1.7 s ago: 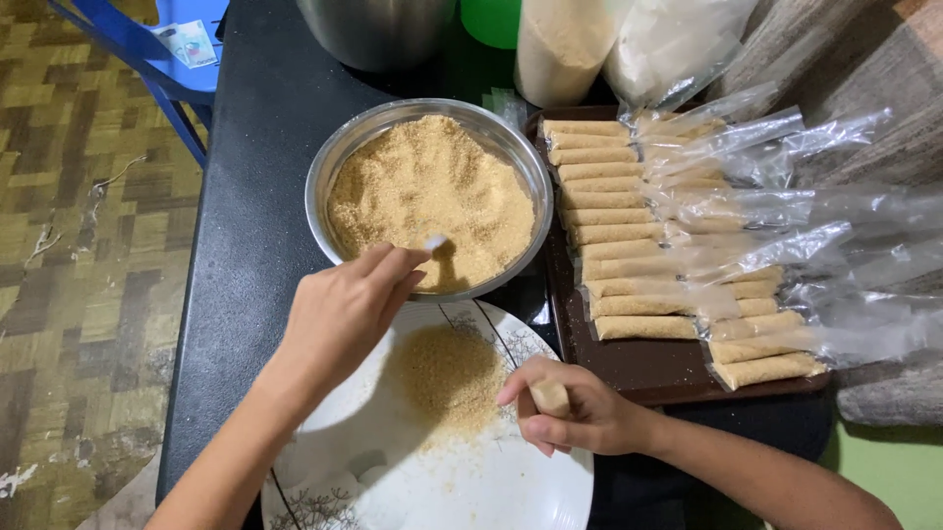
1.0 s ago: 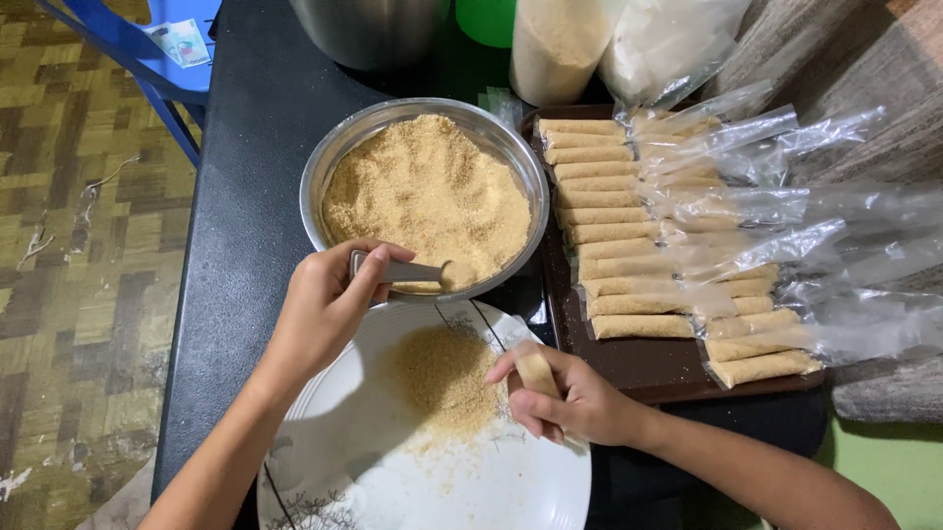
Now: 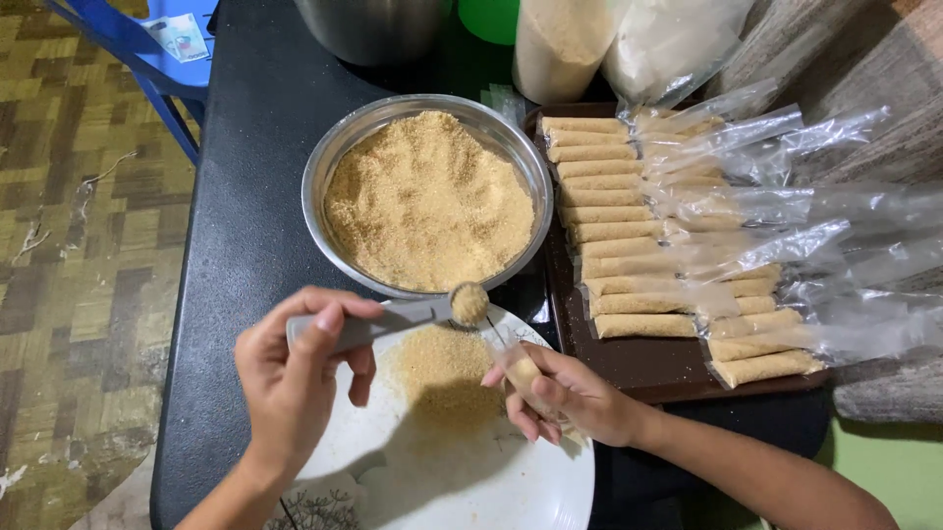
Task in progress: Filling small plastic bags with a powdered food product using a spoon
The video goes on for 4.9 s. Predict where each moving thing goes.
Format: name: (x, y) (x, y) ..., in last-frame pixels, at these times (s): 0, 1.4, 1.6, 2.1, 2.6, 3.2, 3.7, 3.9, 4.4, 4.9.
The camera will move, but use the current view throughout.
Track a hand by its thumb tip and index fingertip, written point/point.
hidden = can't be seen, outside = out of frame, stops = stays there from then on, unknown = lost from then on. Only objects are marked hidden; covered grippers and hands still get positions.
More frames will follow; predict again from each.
gray measuring spoon: (390, 318) (438, 386) (441, 386) (352, 298) (339, 282) (341, 295) (361, 292) (368, 290) (361, 287) (356, 284)
narrow clear plastic bag: (536, 389) (524, 379) (524, 378) (544, 379) (635, 461) (709, 497) (690, 372) (676, 375) (668, 378) (668, 378)
left hand: (334, 312)/(369, 318) (403, 463)/(433, 411) (401, 449)/(436, 419) (282, 305)/(321, 306) (271, 280)/(316, 283) (288, 287)/(327, 293) (306, 285)/(341, 292) (315, 283)/(349, 290) (308, 280)/(343, 287) (300, 275)/(338, 279)
right hand: (539, 388)/(489, 386) (534, 387)/(490, 380) (535, 387)/(488, 379) (552, 417)/(573, 412) (709, 305)/(671, 342) (846, 272)/(746, 272) (721, 368)/(714, 334) (678, 380)/(657, 356) (671, 391)/(656, 321) (602, 328)/(557, 312)

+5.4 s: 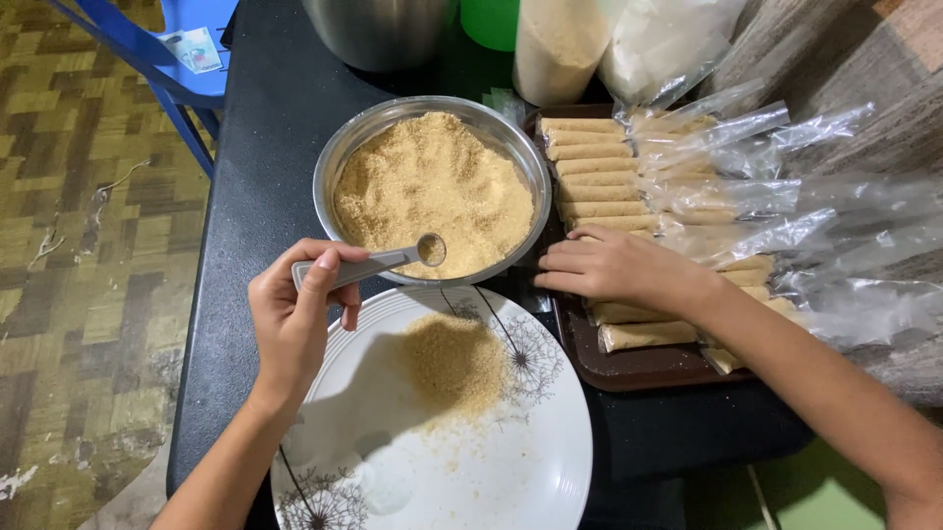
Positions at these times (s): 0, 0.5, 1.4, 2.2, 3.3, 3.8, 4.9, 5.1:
gray measuring spoon: (373, 264) (373, 262) (370, 284) (403, 375) (420, 382) (426, 390) (426, 402) (430, 404)
narrow clear plastic bag: hidden (547, 274) (622, 413) (538, 398) (538, 398) (532, 389) (537, 399) (537, 399)
left hand: (325, 253)/(358, 256) (327, 251)/(359, 258) (320, 239)/(356, 280) (408, 312)/(436, 336) (437, 355)/(440, 367) (447, 361)/(467, 362) (449, 382)/(476, 378) (450, 383)/(477, 382)
right hand: (563, 281)/(555, 280) (554, 245)/(553, 253) (603, 387)/(603, 418) (482, 352)/(475, 373) (496, 357)/(465, 385) (490, 382)/(457, 372) (503, 394)/(487, 413) (501, 387)/(466, 382)

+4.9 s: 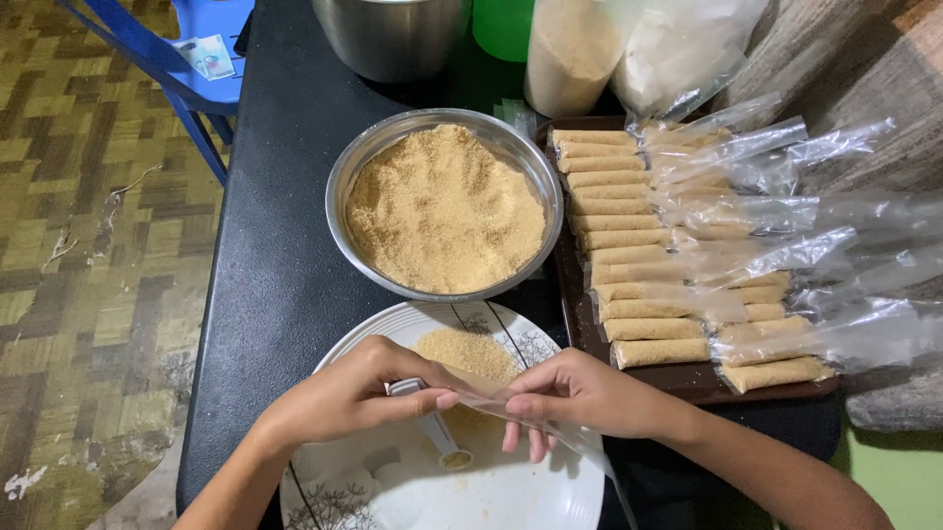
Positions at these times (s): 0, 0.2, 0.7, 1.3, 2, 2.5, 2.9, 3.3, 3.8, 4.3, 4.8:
gray measuring spoon: (433, 424) (437, 426) (395, 375) (428, 163) (452, 226) (458, 170) (453, 254) (470, 166) (454, 259) (372, 252) (386, 258)
narrow clear plastic bag: (545, 421) (546, 421) (560, 395) (574, 376) (570, 362) (571, 373) (568, 375) (573, 380) (566, 380) (566, 388) (554, 376)
left hand: (456, 405)/(484, 399) (458, 406)/(484, 403) (393, 335)/(413, 353) (422, 180)/(419, 177) (417, 231)/(407, 242) (452, 170)/(436, 177) (439, 252)/(434, 253) (459, 173)/(445, 181) (437, 257)/(440, 259) (382, 254)/(377, 241) (376, 244)/(381, 248)
right hand: (511, 415)/(494, 433) (509, 408)/(473, 399) (514, 385)/(484, 375) (525, 336)/(508, 336) (533, 331)/(504, 325) (532, 327)/(503, 337) (527, 335)/(504, 336) (530, 343)/(502, 340) (528, 352)/(495, 344) (527, 350)/(499, 352) (520, 370)/(491, 351)

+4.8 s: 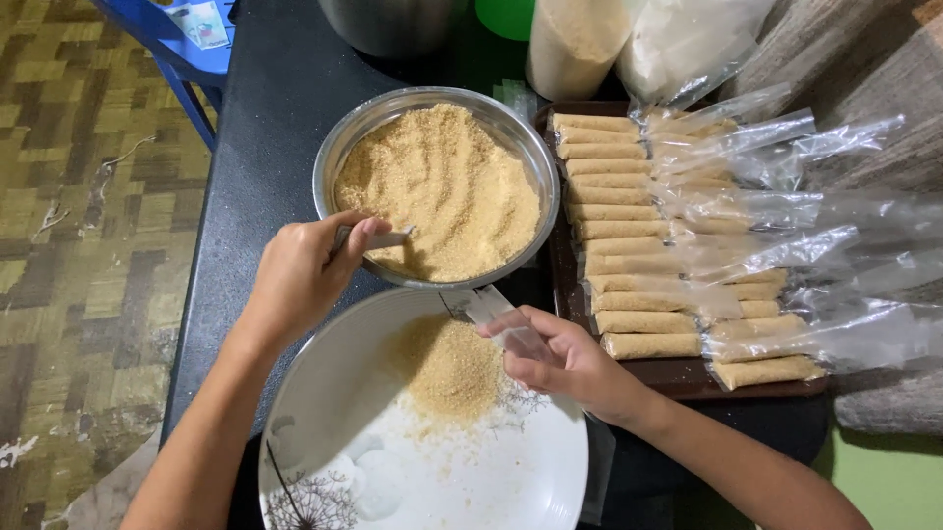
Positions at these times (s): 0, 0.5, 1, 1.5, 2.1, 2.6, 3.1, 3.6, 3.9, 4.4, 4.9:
gray measuring spoon: (382, 240) (377, 248) (361, 233) (388, 276) (434, 376) (436, 384) (403, 311) (394, 303) (403, 325) (415, 349) (436, 357)
narrow clear plastic bag: (548, 365) (551, 356) (544, 361) (538, 365) (525, 369) (525, 374) (541, 361) stops
left hand: (371, 225)/(376, 229) (361, 214)/(385, 244) (321, 187)/(355, 222) (344, 218)/(359, 266) (459, 327)/(426, 371) (455, 343)/(432, 378) (385, 263)/(386, 314) (352, 286)/(373, 331) (362, 329)/(388, 356) (394, 375)/(404, 393) (427, 427)/(417, 409)
right hand: (514, 358)/(485, 338) (527, 332)/(486, 307) (526, 345)/(484, 335) (515, 365)/(486, 362) (505, 380)/(479, 382) (501, 386)/(477, 383) (546, 346)/(492, 363) (534, 343)/(489, 371) stops

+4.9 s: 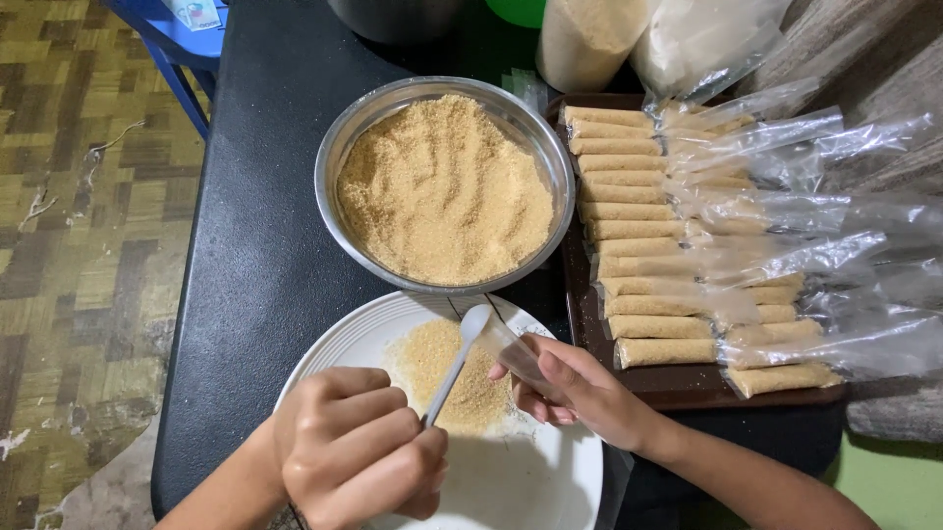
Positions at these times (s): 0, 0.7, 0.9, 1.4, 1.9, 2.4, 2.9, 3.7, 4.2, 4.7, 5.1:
gray measuring spoon: (445, 387) (430, 315) (377, 242) (384, 264) (370, 254) (392, 308) (407, 336) (433, 379) (447, 385) (397, 302) (379, 251)
narrow clear plastic bag: (545, 381) (541, 381) (548, 399) (544, 389) (544, 389) (545, 384) (545, 383) (543, 380) (541, 380) (540, 387) (552, 400)
left hand: (438, 470)/(424, 443) (417, 352)/(358, 385) (364, 238)/(368, 252) (365, 228)/(390, 258) (335, 219)/(357, 253) (345, 285)/(367, 325) (369, 341)/(396, 363) (412, 445)/(411, 424) (439, 473)/(423, 437) (367, 327)/(386, 359) (362, 244)/(376, 251)
right hand: (545, 356)/(495, 378) (547, 374)/(495, 380) (558, 398)/(508, 409) (534, 363)/(495, 376) (537, 363)/(486, 376) (543, 356)/(487, 375) (543, 355)/(489, 373) (544, 356)/(487, 367) (543, 357)/(486, 366) (552, 386)/(491, 374) (559, 378)/(502, 369)

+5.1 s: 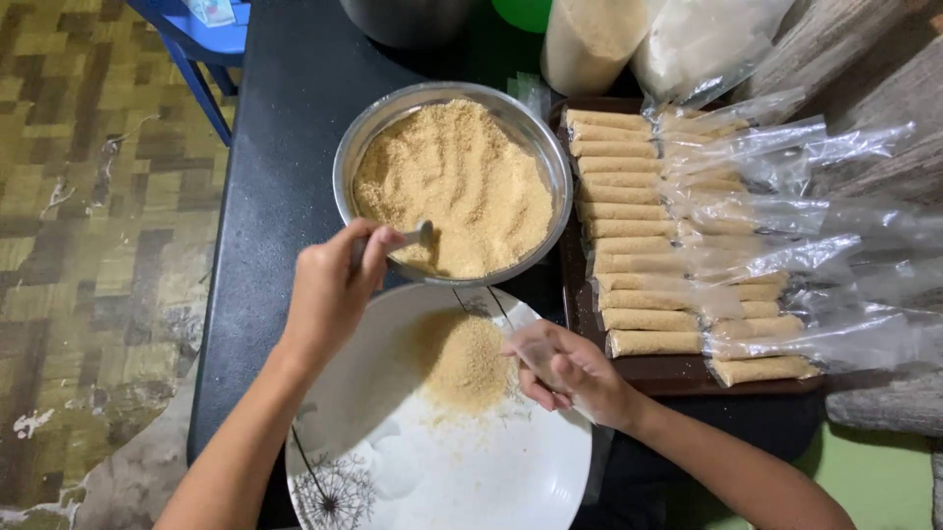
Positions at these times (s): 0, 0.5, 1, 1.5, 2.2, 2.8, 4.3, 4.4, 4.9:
gray measuring spoon: (401, 240) (422, 253) (414, 251) (395, 253) (418, 286) (431, 313) (404, 242) (403, 233) (433, 246)
narrow clear plastic bag: (553, 375) (549, 361) (547, 361) (540, 355) (534, 346) (532, 345) (542, 376) (542, 374) (540, 367)
left hand: (386, 233)/(398, 240) (406, 237)/(421, 256) (390, 226)/(414, 239) (350, 225)/(375, 250) (385, 279)/(404, 304) (407, 327)/(426, 344) (395, 253)/(402, 262) (393, 235)/(403, 239) (415, 228)/(432, 248)
right hand: (559, 355)/(508, 348) (549, 337)/(499, 353) (543, 330)/(500, 354) (539, 332)/(498, 354) (536, 341)/(500, 358) (534, 343)/(499, 356) (540, 382)/(505, 378) (539, 378)/(503, 371) (537, 367)/(502, 366)

